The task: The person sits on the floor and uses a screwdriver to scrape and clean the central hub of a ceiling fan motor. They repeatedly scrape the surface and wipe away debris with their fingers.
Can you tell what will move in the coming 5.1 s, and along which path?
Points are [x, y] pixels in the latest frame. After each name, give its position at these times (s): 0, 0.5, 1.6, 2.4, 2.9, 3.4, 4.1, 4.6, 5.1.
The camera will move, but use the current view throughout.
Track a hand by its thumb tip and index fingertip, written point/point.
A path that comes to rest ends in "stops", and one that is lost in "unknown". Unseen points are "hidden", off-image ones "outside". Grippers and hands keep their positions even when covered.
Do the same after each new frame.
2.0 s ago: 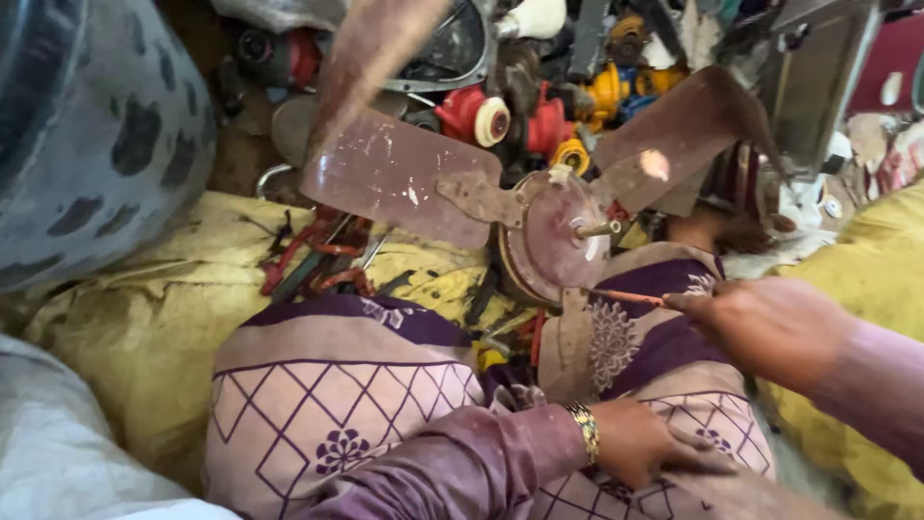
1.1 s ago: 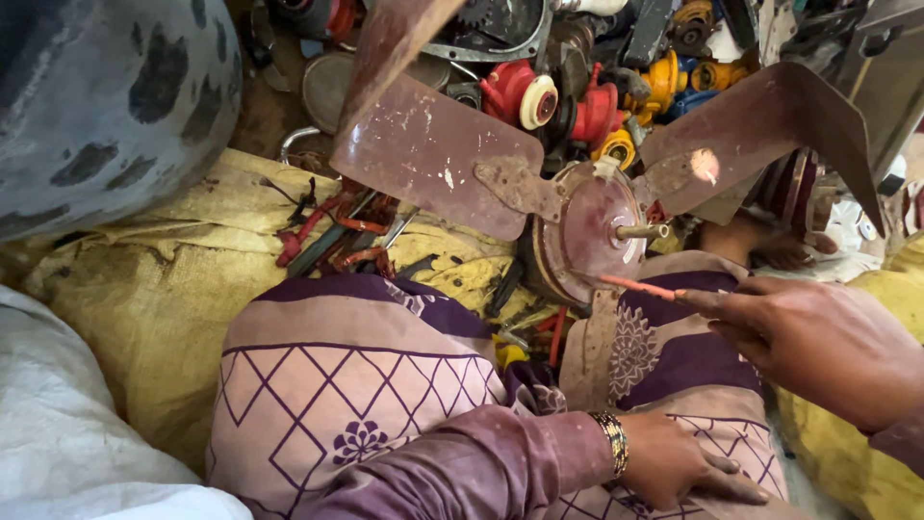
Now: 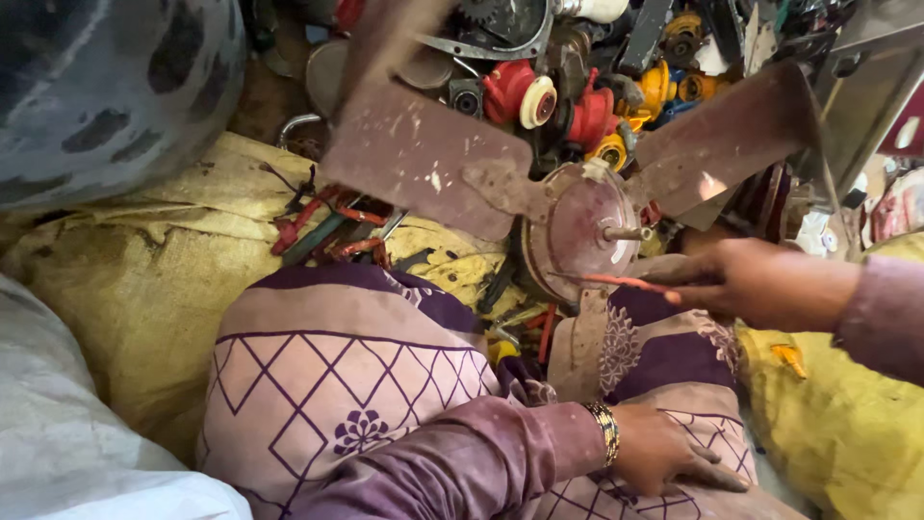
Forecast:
long red screwdriver: [657, 287] [640, 289] [617, 276] [654, 276] [610, 278] [638, 274] [658, 273] [663, 270] [751, 342]
left hand: [674, 491]/[749, 493] [667, 479]/[739, 493] [649, 465]/[726, 484] [670, 479]/[743, 490] [684, 485]/[743, 484] [679, 480]/[744, 474] [674, 473]/[740, 462] [660, 457]/[747, 453] [643, 432]/[731, 423]
right hand: [667, 304]/[658, 292] [649, 309]/[642, 286] [685, 299]/[635, 269] [658, 282]/[649, 261] [641, 296]/[595, 246] [682, 304]/[645, 274] [703, 299]/[689, 274] [702, 296]/[666, 267] [773, 381]/[787, 353]

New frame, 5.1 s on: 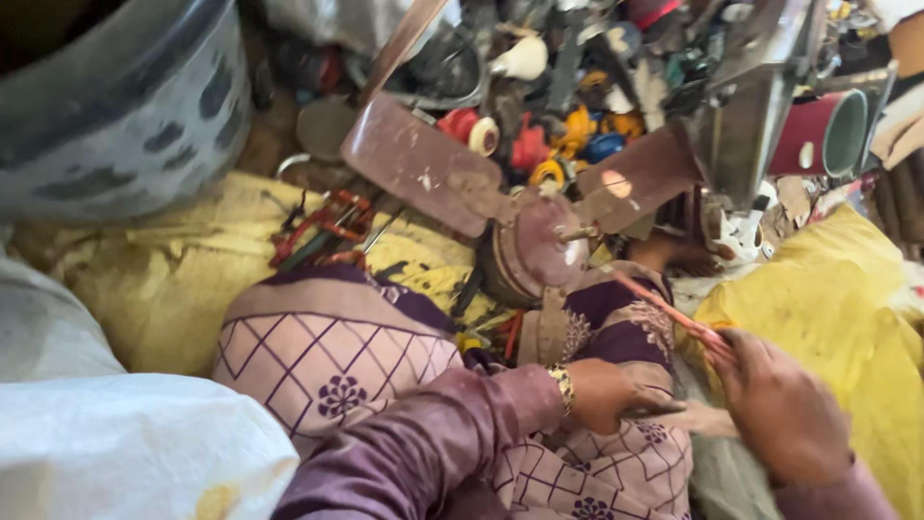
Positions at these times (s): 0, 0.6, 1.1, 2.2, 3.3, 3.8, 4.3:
maroon ceiling fan with three bent blades: [540, 246] [572, 242] [567, 235] [555, 234] [617, 262] [590, 260] [588, 262]
long red screwdriver: [693, 328] [873, 388] [829, 397] [813, 381] [705, 386] [787, 505] [701, 445]
left hand: [618, 427]/[693, 408] [523, 276]/[521, 257] [532, 261]/[512, 249] [507, 248]/[510, 249] [737, 444]/[717, 432] outside outside
right hand: [714, 358]/[724, 334] [886, 456]/[904, 444] [838, 470]/[871, 463] [815, 453]/[834, 449] [718, 475]/[711, 446] outside [726, 498]/[674, 473]

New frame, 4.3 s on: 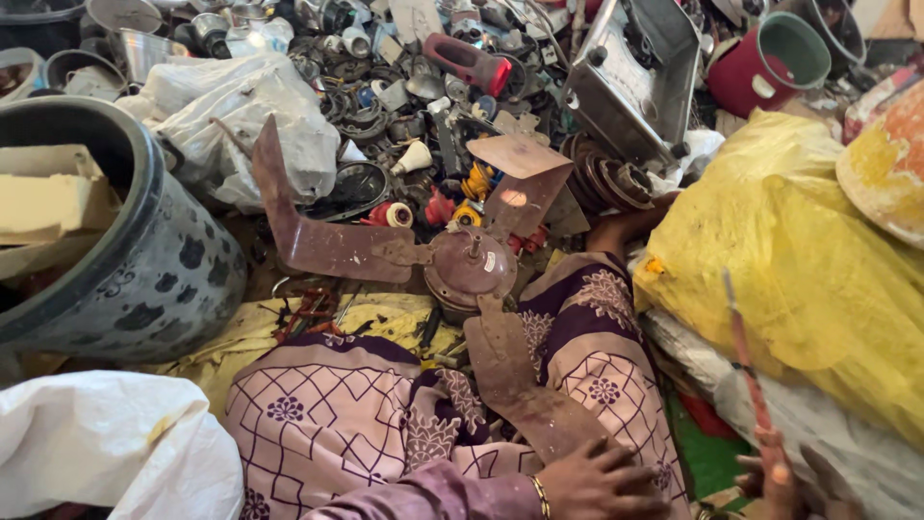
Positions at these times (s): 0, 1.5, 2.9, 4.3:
maroon ceiling fan with three bent blades: [471, 266] [460, 263] [460, 248] [488, 265]
long red screwdriver: [754, 390] [728, 382] [727, 379] [586, 295]
left hand: outside/[669, 506] [493, 344]/[491, 346] [579, 247]/[547, 200] [534, 519]/outside
right hand: [807, 436]/[752, 437] [765, 385]/[770, 392] [775, 397]/[786, 402] [601, 299]/[614, 286]

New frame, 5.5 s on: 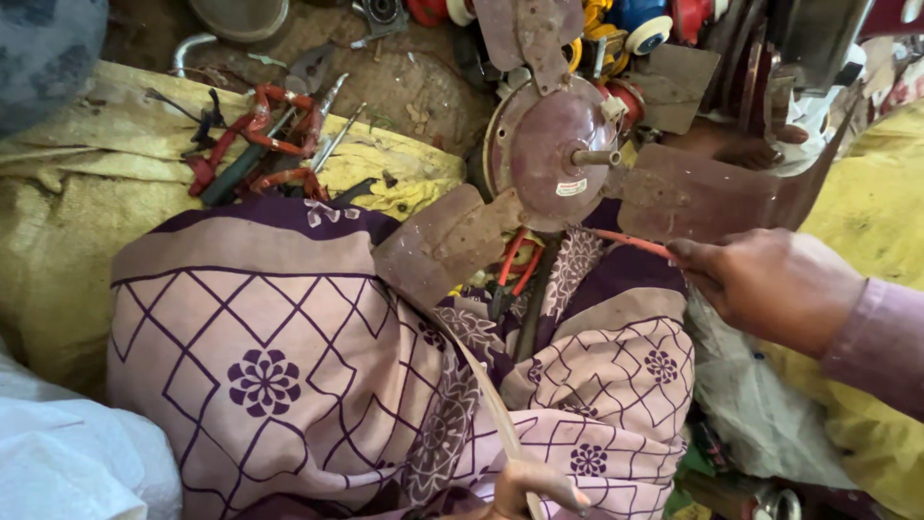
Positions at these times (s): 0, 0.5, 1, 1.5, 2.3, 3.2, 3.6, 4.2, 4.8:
maroon ceiling fan with three bent blades: [557, 155] [558, 157] [556, 163] [547, 161] [548, 157] [537, 127] [534, 127] [530, 129] [542, 136]
long red screwdriver: [657, 250] [656, 259] [647, 250] [644, 240] [648, 247] [624, 189] [633, 199] [631, 199] [617, 195]
left hand: outside outside/[561, 514] outside outside outside outside outside outside [538, 446]/[533, 469]
right hand: [701, 284]/[684, 254] [676, 291]/[664, 250] [702, 274]/[655, 243] [701, 266]/[661, 233] [664, 264]/[666, 255] [652, 207]/[668, 190] [678, 217]/[676, 214] [700, 211]/[646, 189] [664, 214]/[624, 175]

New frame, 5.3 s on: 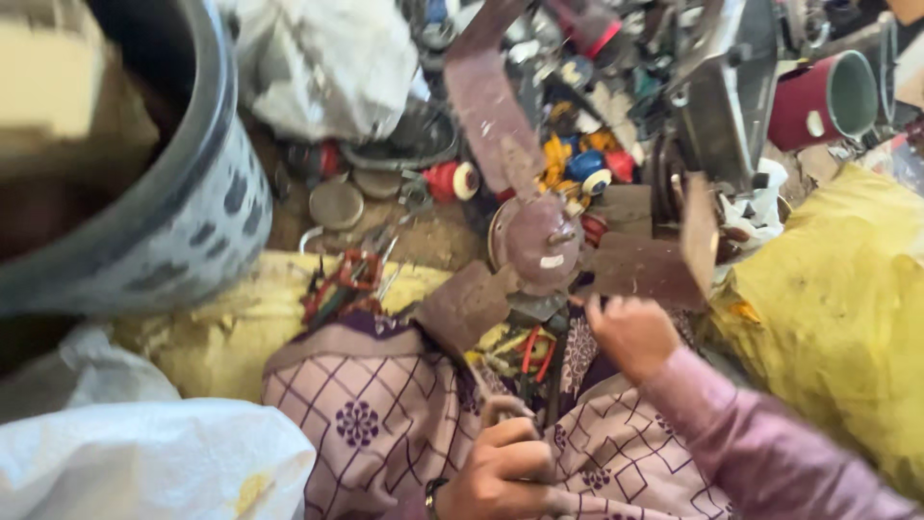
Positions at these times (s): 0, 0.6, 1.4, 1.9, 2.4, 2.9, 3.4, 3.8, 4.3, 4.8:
maroon ceiling fan with three bent blades: [537, 243] [599, 252] [604, 254] [599, 251] [582, 254] [589, 251] [598, 243] [600, 250] [590, 249] [588, 248]
long red screwdriver: [580, 302] [566, 342] [569, 333] [596, 321] [571, 283] [539, 304] [539, 295] [535, 282] [683, 312] [648, 316]
left hand: outside/[559, 509] [493, 400]/[426, 318] [527, 395]/[465, 291] [534, 397]/[478, 298] [529, 393]/[473, 294] [521, 391]/[468, 293] [517, 395]/[465, 296] [522, 399]/[469, 296] [515, 389]/[465, 293] [511, 390]/[462, 291]
right hand: [610, 320]/[599, 296] [567, 365]/[577, 350] [573, 360]/[579, 348] [594, 350]/[609, 335] [553, 330]/[576, 304] [539, 326]/[543, 324] [540, 319]/[543, 324] [533, 320]/[540, 320] [645, 345]/[637, 339] [635, 344]/[626, 340]

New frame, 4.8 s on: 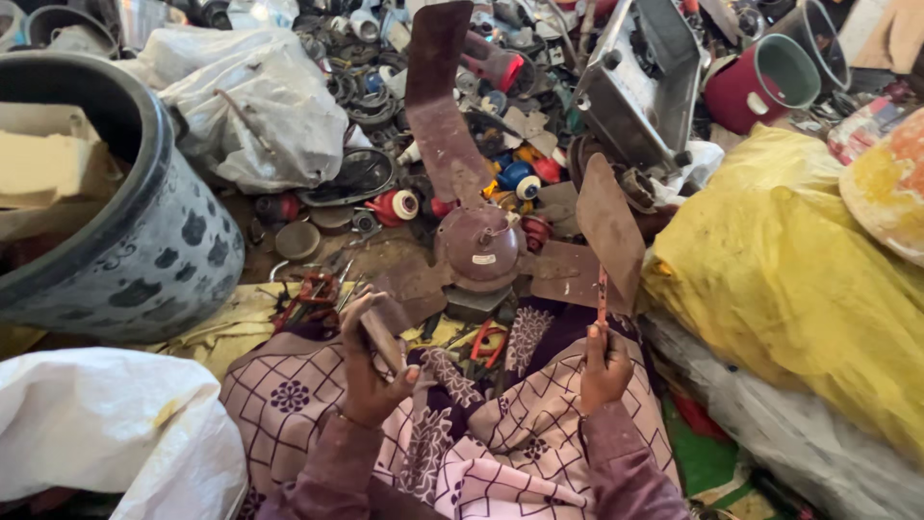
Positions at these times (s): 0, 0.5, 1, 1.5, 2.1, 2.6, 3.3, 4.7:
maroon ceiling fan with three bent blades: [481, 246] [479, 245] [487, 247] [487, 246] [477, 247] [476, 240] [495, 228] [498, 222]
long red screwdriver: [602, 303] [589, 308] [499, 325] [523, 326] [518, 332] [509, 314] [527, 319] [574, 353]
left hand: [420, 370]/[368, 298] [430, 372]/[375, 300] [438, 377]/[382, 301] [426, 375]/[372, 302] [326, 367]/[299, 292] [341, 295]/[305, 239] [326, 239]/[312, 218] [531, 222]/[509, 210]
right hand: [596, 332]/[591, 331] [581, 332]/[585, 327] [507, 345]/[519, 346] [530, 350]/[540, 344] [523, 352]/[536, 345] [516, 334]/[530, 329] [535, 339]/[543, 334] [572, 363]/[576, 355]

